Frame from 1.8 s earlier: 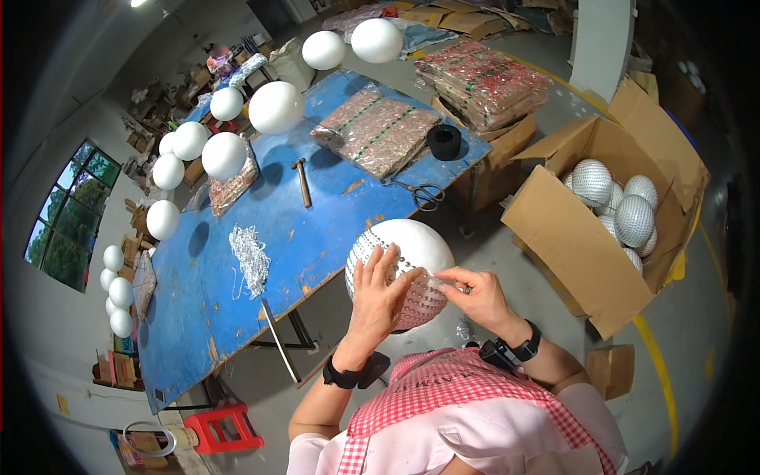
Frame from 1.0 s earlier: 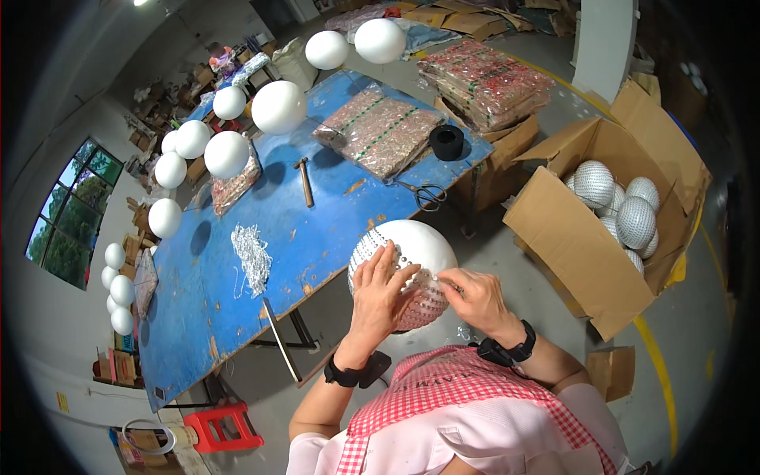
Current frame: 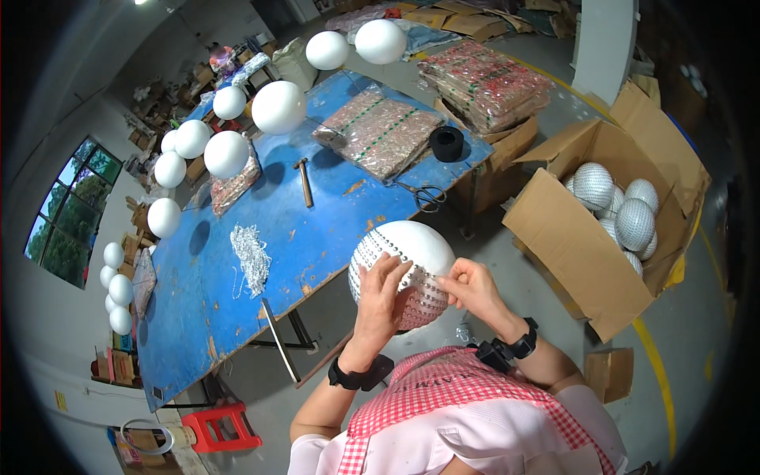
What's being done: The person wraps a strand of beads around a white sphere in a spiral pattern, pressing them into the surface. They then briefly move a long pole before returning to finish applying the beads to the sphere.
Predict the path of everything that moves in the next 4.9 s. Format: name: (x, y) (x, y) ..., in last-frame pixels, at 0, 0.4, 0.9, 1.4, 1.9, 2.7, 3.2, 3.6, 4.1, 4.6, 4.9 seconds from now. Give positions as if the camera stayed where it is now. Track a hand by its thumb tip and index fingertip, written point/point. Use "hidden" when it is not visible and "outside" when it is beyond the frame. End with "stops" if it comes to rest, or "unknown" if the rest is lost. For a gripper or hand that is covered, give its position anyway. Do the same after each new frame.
white sphere partly covered in silver beads: (403, 277) (405, 277) (406, 277) (407, 277) (409, 280) (405, 278) (408, 283) (410, 284) (412, 284) (411, 289) (410, 292)
strand of silver beads: (435, 279) (447, 293) (452, 289) (445, 297) (442, 297) (447, 300) (455, 309) (454, 314) (450, 311) (454, 322) (456, 335)
left hand: (405, 293)/(410, 264) (418, 299)/(417, 269) (415, 296)/(427, 275) (410, 294)/(409, 267) (421, 306)/(431, 278) (409, 303)/(417, 272) (424, 309)/(426, 280) (417, 306)/(433, 293) (431, 316)/(435, 276) (415, 317)/(423, 291) (418, 315)/(428, 296)
right hand: (441, 281)/(449, 288) (453, 294)/(455, 298) (457, 297)/(456, 301) (448, 298)/(450, 306) (444, 302)/(451, 311) (451, 305)/(454, 315) (463, 317)/(458, 326) (462, 317)/(458, 322) (453, 315)/(456, 319) (454, 336)/(456, 336) (466, 341)/(465, 343)

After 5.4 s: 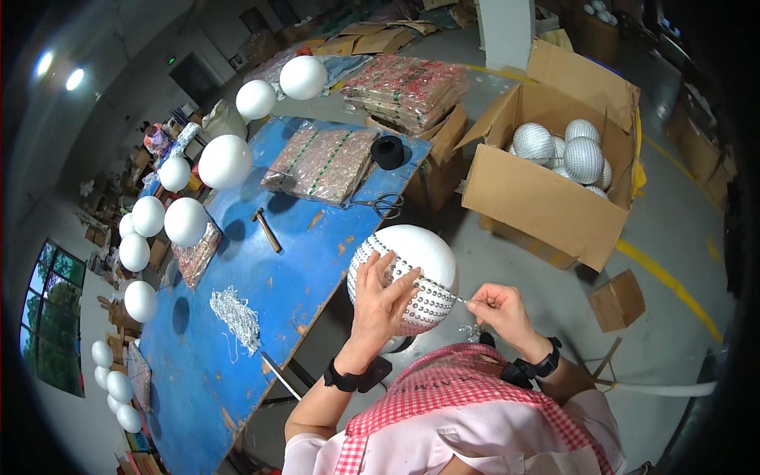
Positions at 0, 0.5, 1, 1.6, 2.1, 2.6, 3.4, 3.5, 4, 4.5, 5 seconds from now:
strand of silver beads: (462, 300) (451, 294) (454, 298) (456, 312) (458, 293) (460, 300) (447, 292) (446, 292) (432, 294) (426, 289) (425, 290)
left hand: (414, 293)/(418, 273) (419, 301)/(406, 263) (415, 305)/(421, 279) (419, 308)/(426, 283) (410, 308)/(416, 284) (405, 306)/(411, 283) (403, 306)/(404, 283) (403, 306)/(407, 282) (420, 309)/(405, 281) unknown
right hand: (468, 306)/(471, 311) (452, 294)/(459, 301) (459, 302)/(464, 304) (467, 319)/(467, 316) (465, 299)/(464, 301) (468, 303)/(466, 308) (461, 296)/(453, 293) (460, 298)/(452, 292) (451, 300)/(438, 289) (445, 295)/(427, 286) (444, 291)/(424, 281)

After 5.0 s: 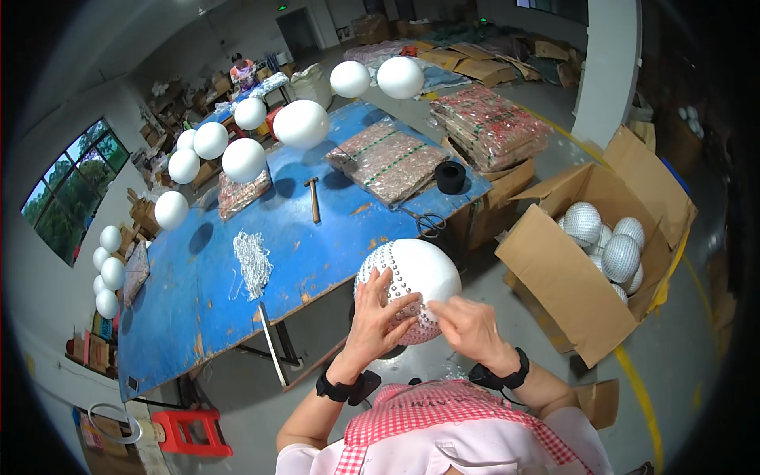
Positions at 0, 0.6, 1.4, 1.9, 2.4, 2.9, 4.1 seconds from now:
strand of silver beads: (427, 309) (431, 318) (428, 317) (454, 317) (441, 320) (438, 312) (439, 326)
left hand: (415, 322)/(418, 295) (417, 329)/(423, 304) (412, 322)/(411, 298) (406, 319)/(410, 294) (413, 321)/(412, 293) (401, 311)/(404, 288) (402, 320)/(413, 301)
right hand: (442, 317)/(430, 300) (452, 297)/(437, 276) (448, 325)/(436, 313) (455, 332)/(454, 328) (457, 332)/(445, 321) (454, 322)/(443, 311) (448, 332)/(447, 330)

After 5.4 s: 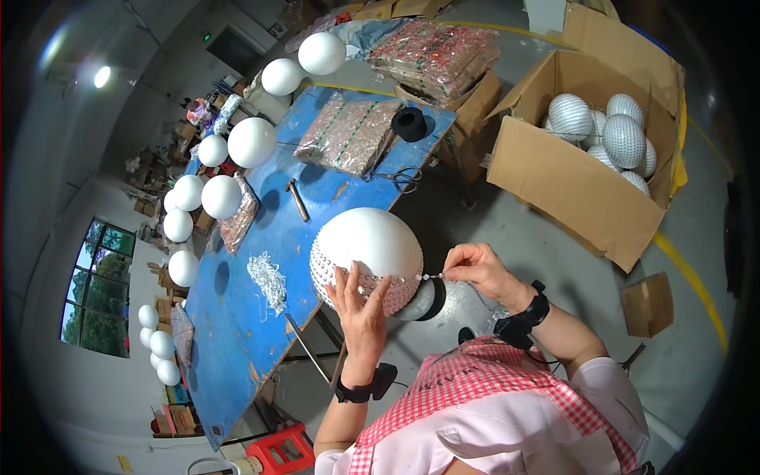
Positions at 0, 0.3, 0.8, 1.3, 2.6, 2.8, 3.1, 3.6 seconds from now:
white sphere partly covered in silver beads: (367, 264) (367, 263) (367, 261) (361, 261) (343, 259) (357, 262) (363, 265) (356, 270)
strand of silver beads: (429, 277) (429, 276) (412, 278) (406, 265) (398, 255) (397, 254) (399, 253) hidden
left hand: (375, 300)/(389, 279) (371, 300)/(389, 278) (372, 299)/(386, 277) (360, 282)/(350, 261) (366, 275)/(353, 252) (373, 276)/(359, 253) (373, 278)/(356, 255) (366, 324)/(346, 305)
right hand: (447, 272)/(443, 270) (441, 279)/(438, 277) (426, 280)/(416, 275) (424, 269)/(412, 261) (418, 236)/(416, 256) (429, 234)/(431, 261) (425, 243)/(419, 261) (443, 242)/(457, 278)

